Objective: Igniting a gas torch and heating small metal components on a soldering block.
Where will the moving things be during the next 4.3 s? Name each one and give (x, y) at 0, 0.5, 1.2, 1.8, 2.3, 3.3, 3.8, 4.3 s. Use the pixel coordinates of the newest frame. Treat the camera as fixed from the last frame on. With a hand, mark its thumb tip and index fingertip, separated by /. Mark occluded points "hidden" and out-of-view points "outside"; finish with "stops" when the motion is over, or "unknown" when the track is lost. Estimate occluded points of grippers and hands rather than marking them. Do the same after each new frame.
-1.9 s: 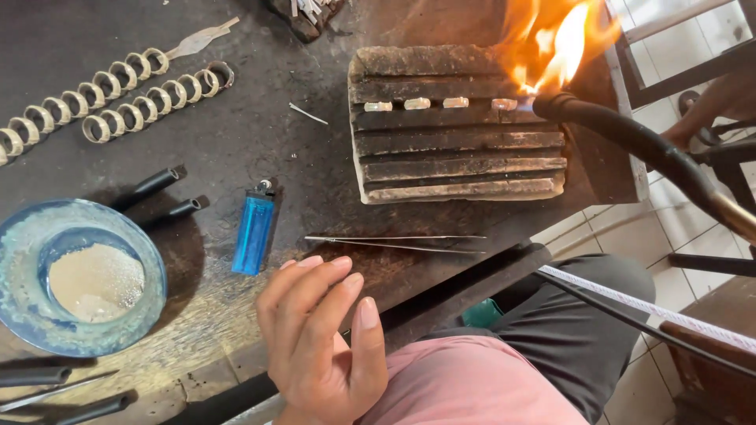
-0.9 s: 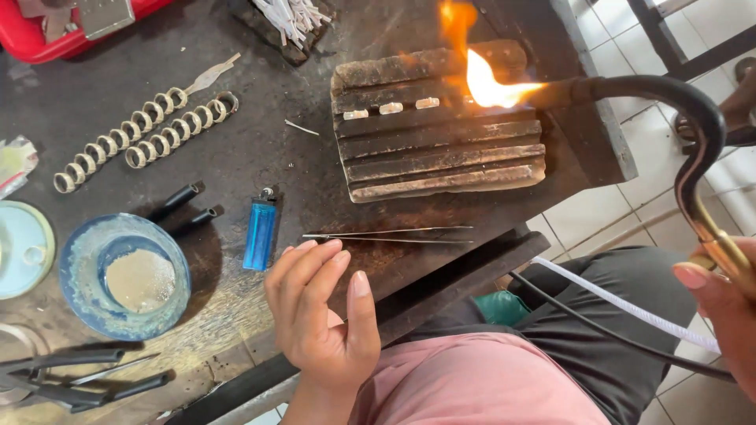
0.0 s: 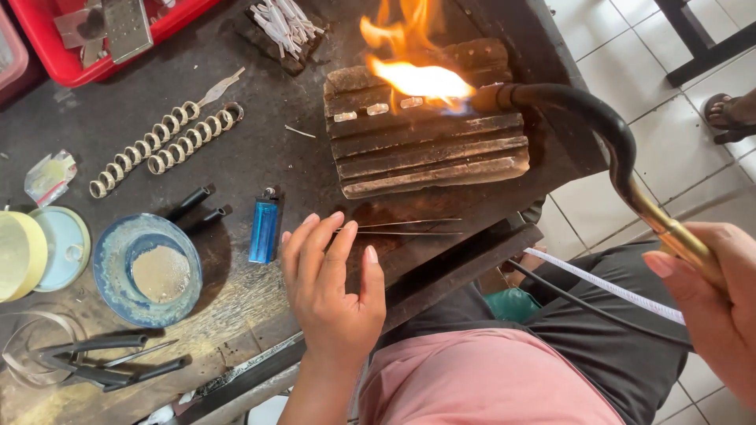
gas torch with curved black neck and brass handle: (621, 144) (638, 140) (651, 133) (612, 151) (684, 100) (696, 106) (697, 100) (698, 95)
long metal tweezers: (384, 229) (384, 233) (373, 250) (359, 262) (355, 303) (380, 288) stops
left hand: (365, 249)/(356, 230) (348, 246)/(356, 223) (338, 281)/(340, 259) (360, 270)/(337, 267) (386, 271)/(384, 254) (389, 270)/(386, 249) (389, 265)/(382, 251) (395, 267)/(386, 251)
right hand: (656, 261)/(665, 245) (660, 261)/(670, 252) (672, 258)/(682, 254) (676, 249)/(684, 235) (697, 249)/(704, 227) (705, 250)/(702, 249) unknown

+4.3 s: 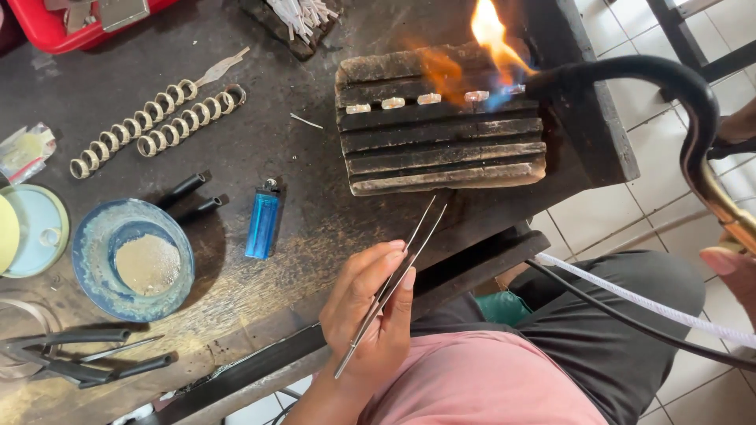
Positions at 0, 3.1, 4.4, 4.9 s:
gas torch with curved black neck and brass handle: (702, 112) (701, 120) (612, 186) (635, 143)
long metal tweezers: (387, 289) (312, 256) (314, 251) (317, 248)
left hand: (408, 274)/(400, 257) (331, 245)/(326, 223) (333, 237)/(327, 218) (335, 235)/(329, 215)
right hand: (709, 251)/(722, 244) (702, 267)/(711, 296) (705, 262)/(719, 269) unknown

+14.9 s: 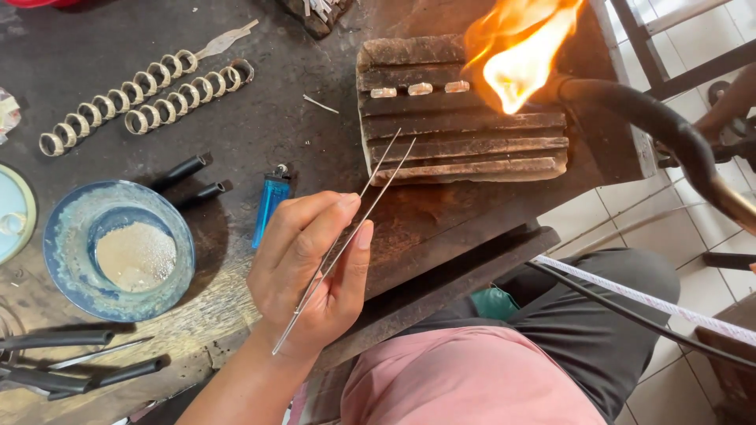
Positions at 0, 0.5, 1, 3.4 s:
gas torch with curved black neck and brass handle: hidden hidden (678, 148) (633, 127)
long metal tweezers: (338, 244) (336, 246) (335, 245) (375, 262)
left hand: (361, 227)/(351, 204) (360, 226)/(350, 203) (359, 227)/(348, 203) (386, 251)/(367, 235)

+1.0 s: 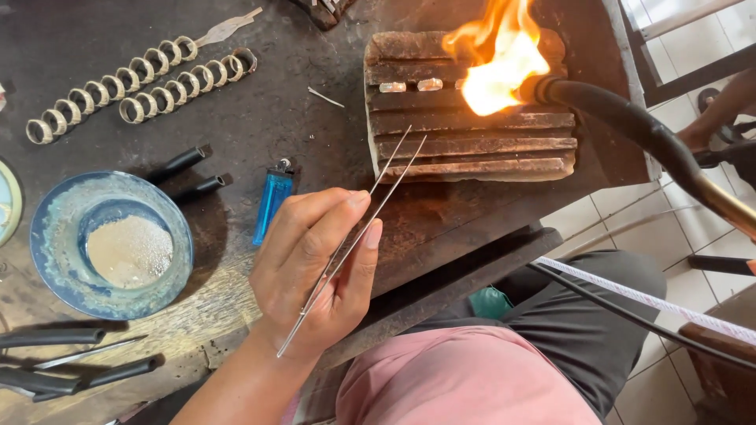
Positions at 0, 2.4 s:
gas torch with curved black neck and brass handle: (673, 153) (632, 131)
long metal tweezers: (347, 244) (386, 262)
left hand: (372, 226)/(362, 201) (397, 251)/(378, 234)
right hand: outside (646, 236)/(655, 232)

